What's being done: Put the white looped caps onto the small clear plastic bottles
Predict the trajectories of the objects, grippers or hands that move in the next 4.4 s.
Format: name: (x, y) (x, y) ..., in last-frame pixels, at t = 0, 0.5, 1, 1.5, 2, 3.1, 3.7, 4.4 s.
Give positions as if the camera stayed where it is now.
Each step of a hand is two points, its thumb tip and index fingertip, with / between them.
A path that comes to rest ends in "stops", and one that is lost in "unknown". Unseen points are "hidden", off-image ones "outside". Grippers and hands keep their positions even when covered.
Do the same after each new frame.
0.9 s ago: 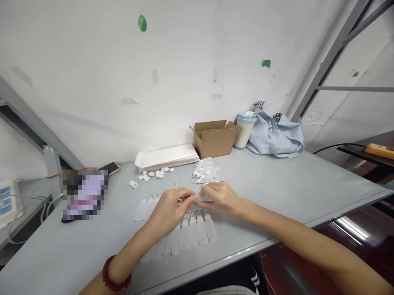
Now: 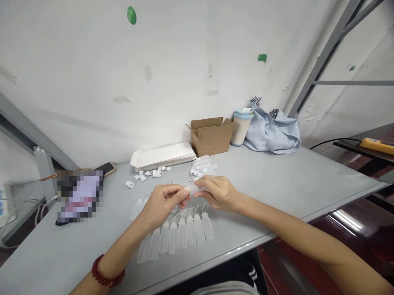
small clear plastic bottle: (196, 189) (198, 186) (200, 189) (199, 195) (206, 174) hidden (221, 186) (221, 186)
small clear plastic bottle: (207, 228) (207, 228) (207, 228) (207, 228) (207, 228) (207, 228) (209, 229) (209, 214)
white looped cap: (188, 190) (190, 189) (193, 193) (193, 197) (199, 175) hidden (212, 187) hidden
white looped cap: hidden hidden hidden hidden hidden (150, 185) (149, 184) (178, 184)
left hand: (189, 189)/(188, 204) (192, 191)/(195, 198) (193, 192)/(193, 210) (195, 195)/(195, 214) (166, 176)/(166, 186) (152, 181)/(151, 183) (149, 185)/(153, 183) (181, 185)/(178, 186)
right hand: (195, 194)/(196, 187) (198, 186)/(196, 187) (199, 189)/(198, 193) (197, 189)/(206, 199) (199, 173)/(199, 178) (206, 194)/(219, 197) (209, 221)/(224, 227) (206, 214)/(218, 215)

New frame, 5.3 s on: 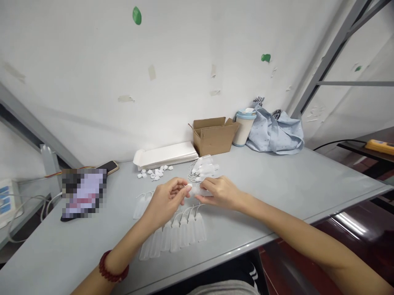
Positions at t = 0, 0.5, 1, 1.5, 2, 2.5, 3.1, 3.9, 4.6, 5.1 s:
left hand: (191, 186)/(190, 188) (192, 188)/(190, 193) (191, 182)/(190, 193) (190, 182)/(192, 190) (193, 186)/(193, 190) (193, 190)/(198, 188) (191, 190)/(198, 188) (190, 189)/(191, 199) (192, 192)/(189, 205) (190, 185)/(188, 204)
right hand: (196, 195)/(204, 192) (196, 197)/(203, 193) (195, 197)/(192, 186) (196, 196)/(195, 188) (197, 196)/(199, 189) (197, 199)/(198, 192) (194, 197)/(195, 192) (192, 198)/(194, 193) (195, 196)/(194, 188) (195, 192)/(194, 185)

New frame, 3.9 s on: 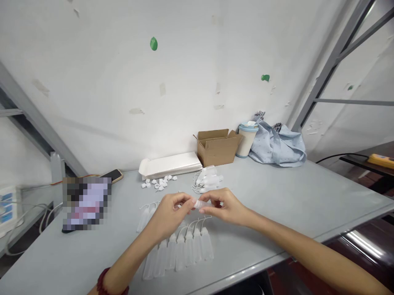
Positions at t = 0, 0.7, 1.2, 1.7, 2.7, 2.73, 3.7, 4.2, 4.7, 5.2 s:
small clear plastic bottle: (205, 205) (204, 201) (202, 202) (202, 199) (206, 193) (206, 194) (206, 204) (215, 173) (215, 173) (211, 171)
white looped cap: (197, 204) (194, 200) (193, 201) (193, 200) (198, 193) (198, 193) (198, 206) (206, 173) stops
left hand: (197, 201)/(197, 212) (198, 204)/(195, 219) (197, 197)/(194, 217) (195, 194)/(192, 201) (197, 194)/(194, 212) (196, 194)/(193, 212) (200, 207)/(190, 223) (157, 187)/(160, 186) (155, 192)/(166, 191) (154, 195)/(164, 195)
right hand: (198, 211)/(199, 205) (201, 209)/(200, 200) (201, 205)/(200, 198) (202, 203)/(201, 194) (210, 189)/(204, 196) (209, 189)/(204, 196) (203, 198)/(212, 208) (214, 173)/(211, 169) (214, 172)/(208, 168) (215, 173)/(215, 175)

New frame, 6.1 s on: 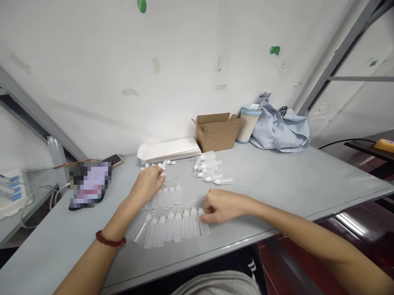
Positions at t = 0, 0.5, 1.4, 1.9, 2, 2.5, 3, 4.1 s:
small clear plastic bottle: (204, 224) (208, 209) (204, 192) (199, 190) (198, 189) (200, 186) (200, 184) (201, 179)
white looped cap: (163, 174) (182, 182) (196, 189) (191, 192) (190, 190) (193, 187) (191, 185) (193, 181)
left hand: (162, 175)/(164, 173) (185, 183)/(188, 181) (199, 188)/(197, 193) (199, 181)/(193, 203) (197, 179)/(194, 203) (197, 182)/(193, 200) (196, 186)/(190, 196) (195, 178)/(195, 194)
right hand: (202, 220)/(219, 216) (205, 210)/(219, 208) (200, 191)/(206, 192) (198, 190)/(199, 189) (200, 188)/(199, 189) (202, 186)/(199, 186) (199, 187)/(197, 183) (203, 181)/(197, 177)

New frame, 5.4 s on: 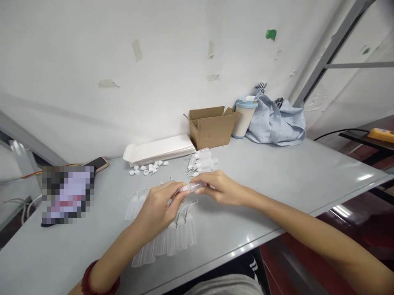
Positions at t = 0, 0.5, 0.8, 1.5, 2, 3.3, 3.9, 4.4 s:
small clear plastic bottle: (196, 188) (197, 188) (197, 189) (205, 157) (206, 154) (202, 152) hidden hidden
small clear plastic bottle: (191, 232) (191, 232) (191, 232) (191, 232) (191, 232) (195, 213) (195, 189) (193, 188)
white looped cap: (185, 188) (189, 190) (189, 190) (197, 156) (198, 154) (195, 154) hidden hidden
white looped cap: hidden hidden hidden hidden hidden (155, 177) (183, 183) (183, 180)
left hand: (186, 191)/(187, 198) (189, 188)/(180, 206) (190, 194)/(187, 208) (151, 173)/(155, 171) (152, 173)/(158, 171) (151, 178)/(157, 178) (185, 184)/(186, 181) (185, 180)/(184, 180)
right hand: (195, 191)/(190, 187) (196, 191)/(190, 186) (196, 185)/(197, 195) (207, 158)/(199, 155) (214, 156)/(202, 157) (196, 218)/(212, 217) (192, 196)/(204, 197) (192, 195)/(205, 197)

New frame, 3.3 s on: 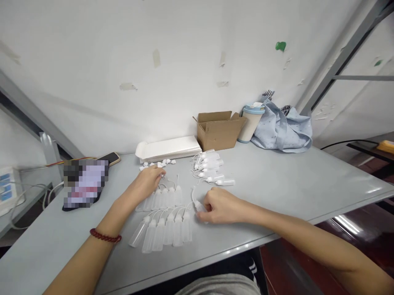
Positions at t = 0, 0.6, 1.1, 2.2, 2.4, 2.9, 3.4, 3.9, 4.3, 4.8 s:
small clear plastic bottle: (201, 210) (201, 187) (200, 186) (203, 186) (202, 184) (203, 187) (203, 183) stops
white looped cap: (163, 174) (192, 180) (192, 177) (194, 183) (192, 181) (195, 184) stops
left hand: (160, 174)/(165, 175) (194, 181)/(194, 178) (194, 177)/(193, 178) (196, 181)/(194, 181) (195, 182)/(191, 178) (198, 185)/(194, 181) (196, 182)/(195, 193) (197, 183)/(198, 195) (197, 182)/(199, 191) (197, 184)/(203, 182)
right hand: (201, 215)/(217, 215) (198, 193)/(210, 195) (199, 192)/(211, 195) (198, 191)/(200, 184) (198, 189)/(197, 180) (197, 191)/(194, 179) (206, 183)/(199, 177) (206, 182)/(198, 170) (206, 182)/(198, 168) (200, 190)/(198, 168)

